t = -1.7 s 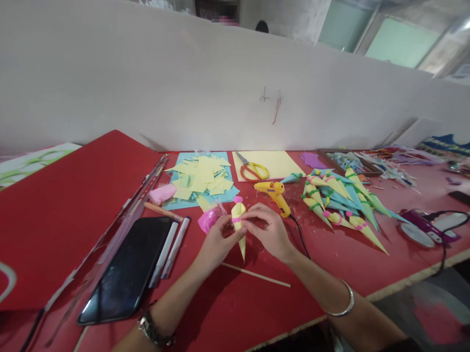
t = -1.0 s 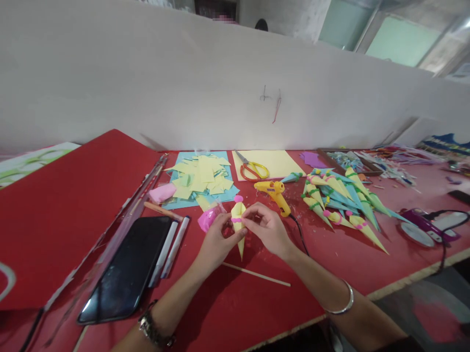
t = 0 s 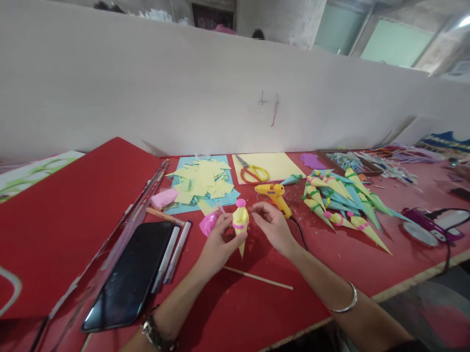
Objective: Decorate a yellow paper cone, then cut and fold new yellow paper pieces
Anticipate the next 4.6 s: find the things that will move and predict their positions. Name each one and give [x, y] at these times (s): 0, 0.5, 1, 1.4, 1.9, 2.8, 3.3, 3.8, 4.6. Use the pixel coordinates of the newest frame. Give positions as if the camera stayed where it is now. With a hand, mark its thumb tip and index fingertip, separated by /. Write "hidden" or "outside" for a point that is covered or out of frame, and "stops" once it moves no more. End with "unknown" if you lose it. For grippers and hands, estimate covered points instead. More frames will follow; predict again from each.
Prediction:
left hand: [247, 233]/[248, 221] [240, 224]/[242, 219] [242, 226]/[244, 216] [233, 227]/[241, 211] [230, 221]/[234, 227] [239, 228]/[236, 230] [238, 226]/[227, 239] [239, 228]/[227, 237] [239, 226]/[237, 214]
right hand: [252, 214]/[251, 214] [249, 219]/[241, 215] [239, 232]/[238, 214] [242, 225]/[244, 210] [242, 223]/[244, 209] [238, 233]/[240, 217] [237, 237]/[238, 219] [234, 236]/[238, 220] [234, 235]/[234, 215]

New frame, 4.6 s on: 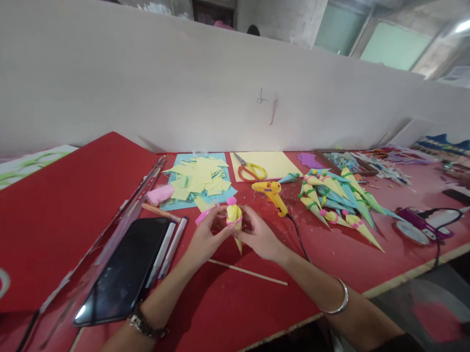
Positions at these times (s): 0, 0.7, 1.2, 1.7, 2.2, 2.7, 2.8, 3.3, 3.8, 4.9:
bag of bright pink clay: [203, 216] [203, 216] [203, 216] [203, 216] [216, 216] [226, 225] [226, 225] [230, 231] [230, 233] hidden
left hand: [234, 223]/[233, 210] [235, 223]/[235, 211] [234, 223]/[230, 204] [219, 213]/[215, 198] [220, 218]/[220, 204] [235, 229]/[237, 208] [234, 229]/[236, 207] [240, 235]/[241, 209] [234, 239]/[240, 209] [220, 226]/[227, 213]
right hand: [230, 231]/[230, 211] [229, 234]/[231, 211] [230, 232]/[232, 212] [238, 224]/[243, 204] [242, 222]/[246, 210] [239, 222]/[235, 220] [241, 220]/[237, 217] [234, 230]/[226, 228] [234, 230]/[229, 235] [241, 216]/[245, 219]

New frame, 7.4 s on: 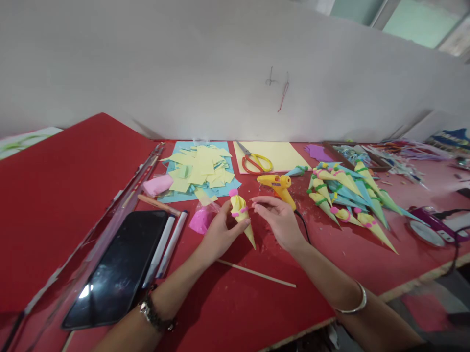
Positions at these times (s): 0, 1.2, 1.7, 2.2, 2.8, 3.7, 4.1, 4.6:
yellow paper cone with pink trim: [242, 215] [243, 220] [244, 222] [243, 221] [234, 218] [240, 240] [239, 240] [249, 235]
left hand: [250, 218]/[245, 205] [254, 227]/[250, 210] [254, 229]/[251, 209] [252, 227]/[252, 208] [242, 224]/[243, 210] [258, 244]/[256, 240] [256, 245]/[257, 226] [254, 241]/[256, 219]
right hand: [254, 206]/[253, 201] [247, 216]/[243, 214] [246, 218]/[249, 209] [246, 218]/[248, 208] [235, 239]/[229, 221] [235, 246]/[227, 239] [239, 246]/[231, 242] [245, 232]/[237, 222]

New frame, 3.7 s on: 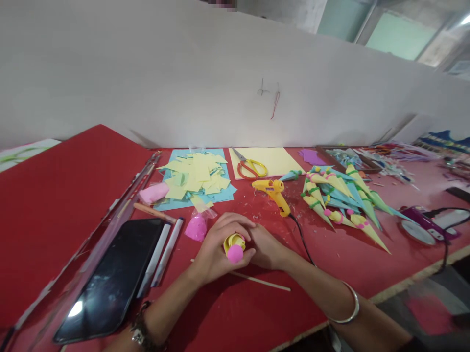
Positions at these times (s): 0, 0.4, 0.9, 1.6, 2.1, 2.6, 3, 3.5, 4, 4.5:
yellow paper cone with pink trim: [235, 245] [234, 246] [244, 241] [245, 243] [242, 245] [234, 239] [231, 226] [242, 205] [237, 213] [231, 222]
left hand: [253, 249]/[250, 245] [251, 251]/[251, 231] [249, 246]/[250, 225] [251, 246]/[257, 222] [256, 253]/[257, 225] [252, 245]/[249, 231] [246, 240]/[242, 215] [245, 245]/[233, 201] [215, 288]/[228, 255] [211, 277]/[214, 283]
right hand: [231, 252]/[223, 245] [235, 252]/[227, 248] [241, 238]/[232, 228] [241, 240]/[230, 227] [236, 244]/[227, 235] [241, 251]/[224, 238] [234, 246]/[231, 245] [236, 220]/[243, 236] [238, 228]/[254, 240] [235, 233]/[253, 247]

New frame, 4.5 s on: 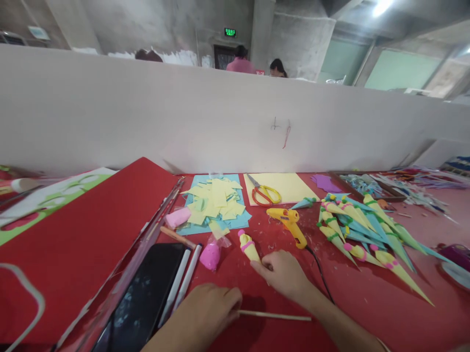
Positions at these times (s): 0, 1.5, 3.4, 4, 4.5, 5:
yellow paper cone with pink trim: [250, 249] [280, 219] [354, 196] [350, 196] [349, 196] hidden
bag of bright pink clay: [211, 254] [222, 249] [220, 250] [220, 251] [220, 251] [220, 256]
thin wooden stick: [261, 314] [225, 219] [218, 221] stops
left hand: [230, 309]/[233, 316] [219, 252]/[226, 229] [214, 258]/[220, 239] [214, 259]/[222, 238] [212, 259]/[221, 240] [212, 265]/[221, 243]
right hand: [253, 261]/[273, 278] [294, 233]/[297, 265] [360, 198]/[363, 195] [359, 195]/[361, 196] [357, 190]/[355, 193] [352, 181]/[351, 184]

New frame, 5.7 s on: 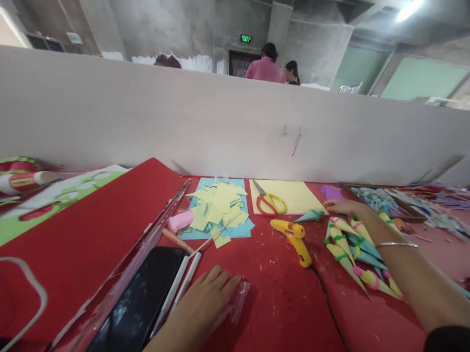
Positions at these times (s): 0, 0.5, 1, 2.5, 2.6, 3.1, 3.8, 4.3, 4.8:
bag of bright pink clay: [236, 299] [247, 322] [245, 320] [228, 312] stops
yellow paper sheet: [289, 198] [289, 198] [290, 196] [303, 179] [307, 177] [309, 176] [302, 175] [304, 172] [308, 156]
left hand: [225, 306]/[243, 285] [236, 326]/[251, 298] [232, 331]/[249, 297] unknown

